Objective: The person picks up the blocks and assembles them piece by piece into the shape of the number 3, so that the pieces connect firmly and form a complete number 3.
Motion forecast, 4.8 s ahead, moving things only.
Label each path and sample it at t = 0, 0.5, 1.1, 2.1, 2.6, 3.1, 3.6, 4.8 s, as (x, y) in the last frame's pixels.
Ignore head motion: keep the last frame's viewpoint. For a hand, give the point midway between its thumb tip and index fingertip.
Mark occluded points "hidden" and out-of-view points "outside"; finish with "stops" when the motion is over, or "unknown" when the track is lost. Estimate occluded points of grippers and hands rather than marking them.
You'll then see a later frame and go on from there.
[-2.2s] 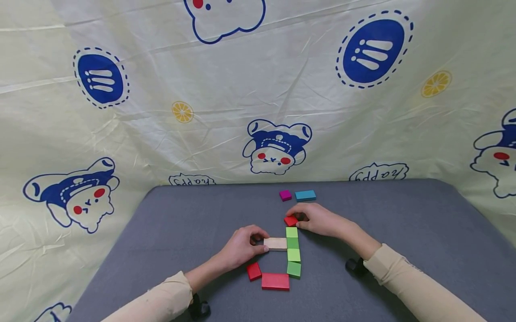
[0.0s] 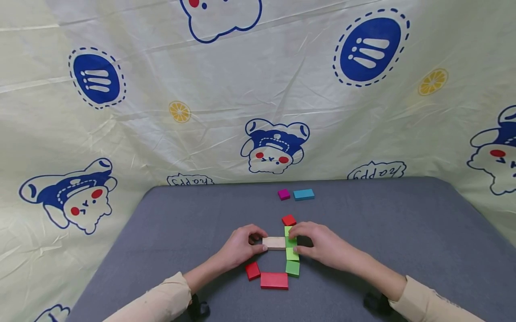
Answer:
left hand: (276, 241) (277, 241) (276, 238) (282, 200) (293, 192) (298, 189) (301, 193) (307, 195)

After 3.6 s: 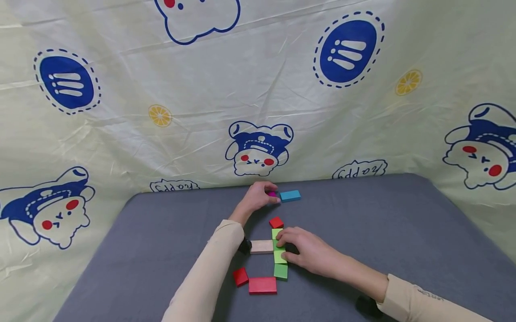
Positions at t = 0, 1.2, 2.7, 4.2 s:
blue rectangular block: (289, 196) (290, 196) (271, 188) (258, 216)
left hand: (288, 194) (293, 196) (275, 190) (262, 215)

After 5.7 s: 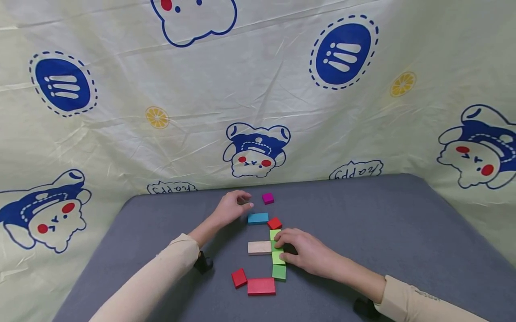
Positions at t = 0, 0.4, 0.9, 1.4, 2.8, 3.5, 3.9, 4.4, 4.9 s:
small magenta square block: (268, 199) (268, 199) (267, 198) (267, 198) (249, 198) (235, 215) (238, 221) stops
left hand: (261, 200) (267, 193) (276, 196) (277, 197) (259, 198) (245, 216) (248, 221) stops

